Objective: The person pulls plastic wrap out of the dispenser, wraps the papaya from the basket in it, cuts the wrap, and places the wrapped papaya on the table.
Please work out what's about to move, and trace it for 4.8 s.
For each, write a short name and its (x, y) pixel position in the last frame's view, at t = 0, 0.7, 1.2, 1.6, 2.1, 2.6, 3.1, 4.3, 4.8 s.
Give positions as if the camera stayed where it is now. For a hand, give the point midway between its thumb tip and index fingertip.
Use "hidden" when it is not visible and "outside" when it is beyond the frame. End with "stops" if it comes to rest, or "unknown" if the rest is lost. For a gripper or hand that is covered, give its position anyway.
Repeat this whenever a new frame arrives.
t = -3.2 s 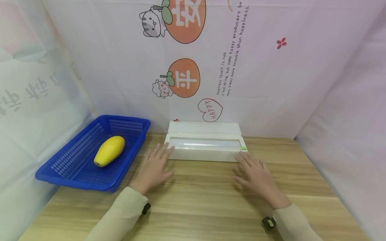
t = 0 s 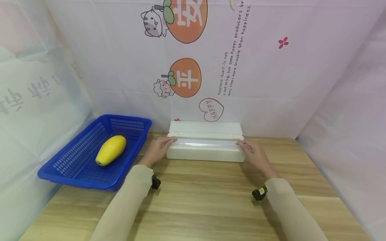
clear plastic wrap sheet: (206, 143) (207, 142) (207, 140) (207, 139) (207, 138) (208, 135) (208, 134) (209, 130) (210, 128)
left hand: (178, 140) (178, 137) (178, 134) (178, 132) (178, 128) (177, 125) (176, 122) (174, 114) (174, 109)
right hand: (243, 144) (244, 140) (245, 139) (247, 137) (249, 133) (250, 130) (252, 127) (258, 119) (261, 115)

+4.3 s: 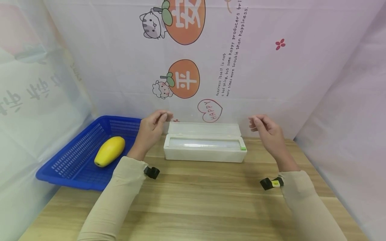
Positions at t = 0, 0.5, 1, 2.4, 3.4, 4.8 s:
clear plastic wrap sheet: (207, 131) (209, 128) (209, 124) (210, 119) (212, 116) (212, 127)
left hand: (173, 115) (173, 110) (172, 106) (170, 93) (170, 90) (169, 108)
right hand: (256, 120) (258, 115) (261, 111) (268, 98) (272, 95) (273, 116)

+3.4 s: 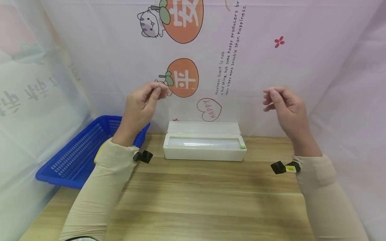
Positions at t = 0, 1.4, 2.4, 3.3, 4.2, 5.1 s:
clear plastic wrap sheet: (211, 115) (211, 127) (209, 142) (208, 160) (208, 172) (207, 182)
left hand: (168, 89) (167, 107) (172, 130) (175, 151) (171, 182) (169, 209)
right hand: (271, 93) (272, 115) (265, 132) (259, 152) (261, 183) (258, 207)

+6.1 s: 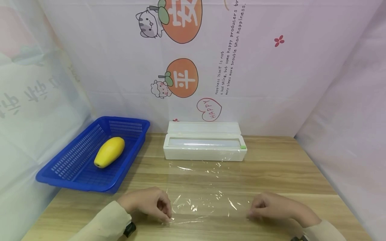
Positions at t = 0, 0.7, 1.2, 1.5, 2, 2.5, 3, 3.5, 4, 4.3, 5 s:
left hand: (172, 220) (170, 217) (170, 202) (168, 191) (158, 161) (137, 134) (128, 134) (120, 135) (115, 141) stops
right hand: (257, 217) (248, 203) stops

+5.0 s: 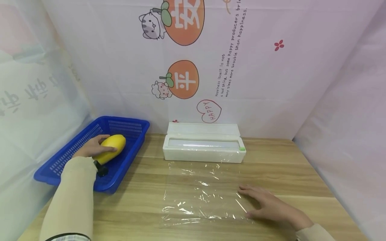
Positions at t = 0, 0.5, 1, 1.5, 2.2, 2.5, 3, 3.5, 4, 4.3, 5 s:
yellow papaya: (110, 149) (111, 143) (117, 135) (125, 132) (154, 142) (169, 153) (186, 166) (199, 176) (209, 185) stops
left hand: (116, 142) (118, 136) (123, 128) (130, 126) (160, 139) (174, 150) (192, 165) (206, 175) (216, 183) (218, 186) (218, 186)

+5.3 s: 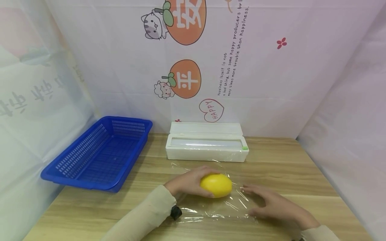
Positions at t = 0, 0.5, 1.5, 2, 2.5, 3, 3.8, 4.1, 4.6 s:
left hand: (221, 184) (220, 183) (220, 186) (219, 184) (218, 183) (219, 186) (218, 184) (210, 180) (193, 185)
right hand: (249, 200) (250, 193) (251, 193) (251, 193) (251, 195) (251, 196) (252, 196) (252, 199) (253, 207)

